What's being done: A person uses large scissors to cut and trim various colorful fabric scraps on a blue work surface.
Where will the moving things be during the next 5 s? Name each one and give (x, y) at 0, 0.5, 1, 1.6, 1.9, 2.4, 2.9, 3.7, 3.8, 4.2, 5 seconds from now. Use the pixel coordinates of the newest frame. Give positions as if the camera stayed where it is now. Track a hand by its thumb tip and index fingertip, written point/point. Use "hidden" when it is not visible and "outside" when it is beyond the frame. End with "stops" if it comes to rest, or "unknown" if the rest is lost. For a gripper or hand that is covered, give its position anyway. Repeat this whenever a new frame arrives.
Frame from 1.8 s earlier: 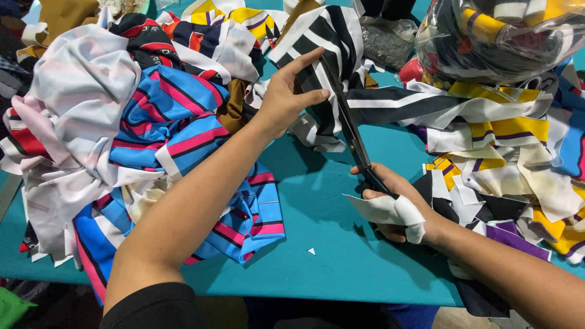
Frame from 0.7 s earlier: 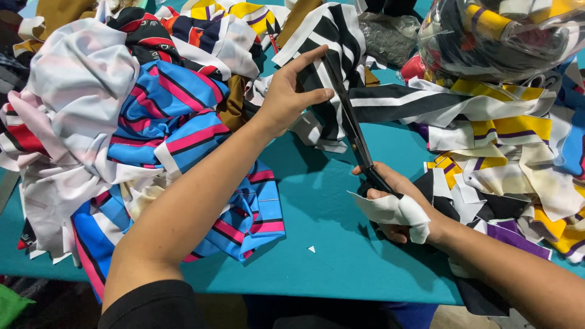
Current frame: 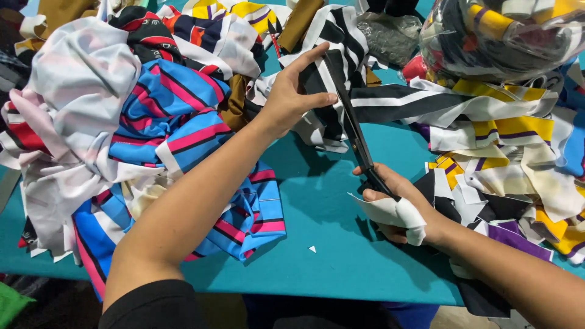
black-and-white striped fabric: (331, 66) (334, 72) (336, 72) (336, 73) (333, 73) (335, 73) (336, 75) (333, 76) (333, 77) (334, 79) (329, 84)
left hand: (336, 98)/(327, 45) (336, 98)/(329, 46) (334, 96)/(326, 46) (335, 96)/(328, 44) (335, 98)/(326, 44) (332, 93)/(328, 44) (335, 99)/(328, 45) (333, 94)/(328, 43) (334, 95)/(327, 43) (330, 86)/(325, 42) (336, 101)/(329, 45)

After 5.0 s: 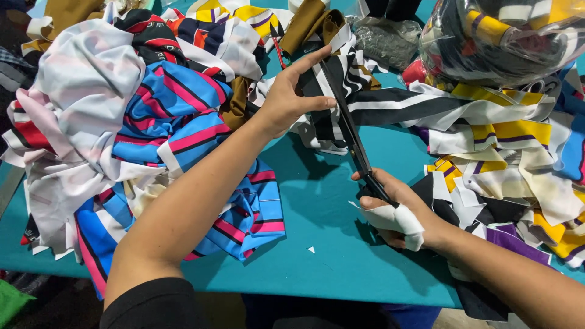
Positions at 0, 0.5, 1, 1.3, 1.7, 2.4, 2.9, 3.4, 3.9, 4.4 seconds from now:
black-and-white striped fabric: (329, 87) (329, 89) (332, 92) (328, 88) (328, 88) (332, 95) (331, 98) (330, 102) (334, 104) (334, 106)
left hand: (336, 103)/(330, 49) (339, 113)/(327, 47) (325, 80)/(322, 45) (334, 97)/(329, 49) (338, 102)/(325, 45) (343, 114)/(327, 50) (345, 117)/(328, 52) (326, 73)/(328, 78) (325, 80)/(335, 80) (325, 80)/(336, 78)

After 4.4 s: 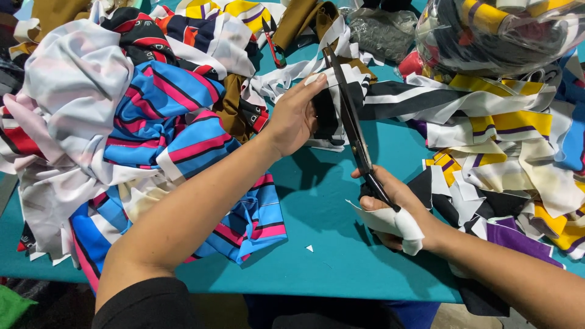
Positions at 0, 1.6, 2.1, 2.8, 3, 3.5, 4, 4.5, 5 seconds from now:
large black scissors: (357, 138) (380, 117) stops
black-and-white striped fabric: (331, 102) (349, 135) (350, 135) (355, 136) (358, 140) (360, 139) (431, 147) (398, 219) (419, 211)
left hand: (321, 76)/(332, 73) (357, 143)/(349, 139) (356, 143)/(350, 137) (358, 144)/(353, 138) (360, 145)/(349, 142) (364, 146)/(362, 136) (445, 151)/(434, 148) (483, 109)/(476, 107) (541, 185)/(510, 226)
right hand: (361, 199)/(351, 178) (412, 168)/(410, 123) (441, 192)/(473, 152) (500, 215)/(506, 181) (513, 200)/(535, 156) (443, 154)/(457, 153) (403, 181)/(402, 144) (398, 218)/(378, 220) (413, 206)/(391, 201)

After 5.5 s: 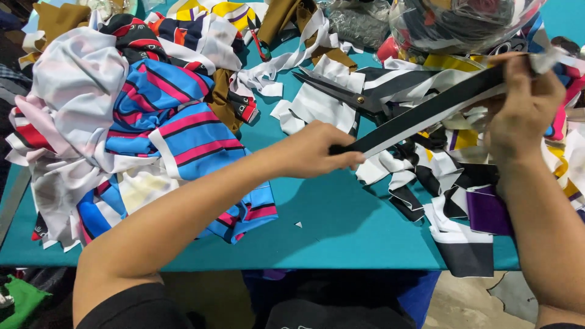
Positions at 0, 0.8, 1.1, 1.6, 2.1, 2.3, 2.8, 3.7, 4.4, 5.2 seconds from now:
black-and-white striped fabric: (430, 110) (353, 148) (352, 149) (393, 92) (407, 119) (391, 129) (359, 176) (382, 142) (388, 147) (409, 124)
left hand: (363, 160)/(356, 169) (339, 168)/(333, 177) (340, 165)/(332, 171) (405, 123)/(418, 83) (413, 135)/(393, 137) (383, 92)/(389, 86) (412, 95)/(409, 105) (375, 126)/(393, 115) (362, 156)/(392, 117) (405, 103)/(431, 95)
right hand: (507, 64)/(493, 67) (415, 190)/(406, 167) (387, 202)/(403, 212) (372, 138)/(378, 104) (390, 138)/(398, 116) (391, 135)/(390, 122) (364, 176)/(346, 165) (388, 129)/(376, 121) (398, 136)/(367, 152) (378, 152)/(363, 161)

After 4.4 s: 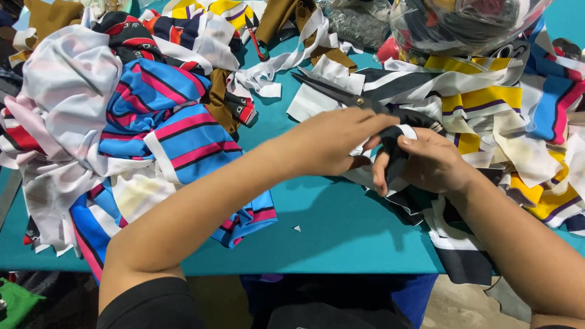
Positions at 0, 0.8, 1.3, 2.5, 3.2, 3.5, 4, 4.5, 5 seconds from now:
black-and-white striped fabric: (391, 151) (414, 129) (351, 78) (371, 149) (362, 151) (362, 153) (387, 133) (361, 139) (352, 146)
left hand: (364, 159)/(396, 120) (410, 108)/(438, 100) unknown
right hand: (402, 140)/(370, 156) (381, 157)/(365, 165) (380, 149)/(368, 148) (375, 136)/(360, 145) (370, 139)/(358, 154) (362, 159)/(357, 166) (443, 116)/(450, 113) (448, 115)/(445, 121) (434, 116)/(431, 114)

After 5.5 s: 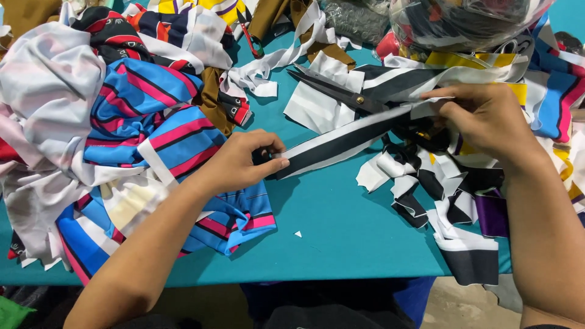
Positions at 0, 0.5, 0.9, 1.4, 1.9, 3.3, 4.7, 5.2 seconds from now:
black-and-white striped fabric: (352, 140) (361, 131) (366, 130) (373, 124) (374, 123) (358, 117) (324, 141) (323, 145)
left hand: (287, 162)/(286, 156) (289, 166)/(295, 146) (291, 167)/(293, 163) (291, 166)/(295, 160) (293, 177)/(298, 171) (289, 156)/(288, 146) (294, 164)/(292, 161) (293, 164)/(293, 160)
right hand: (442, 106)/(424, 93) (448, 97)/(442, 96) (455, 95)/(448, 89) (461, 81)/(462, 76) (458, 71)/(463, 66) (427, 66)/(437, 64) (397, 124)/(371, 102) (352, 130)/(355, 121)

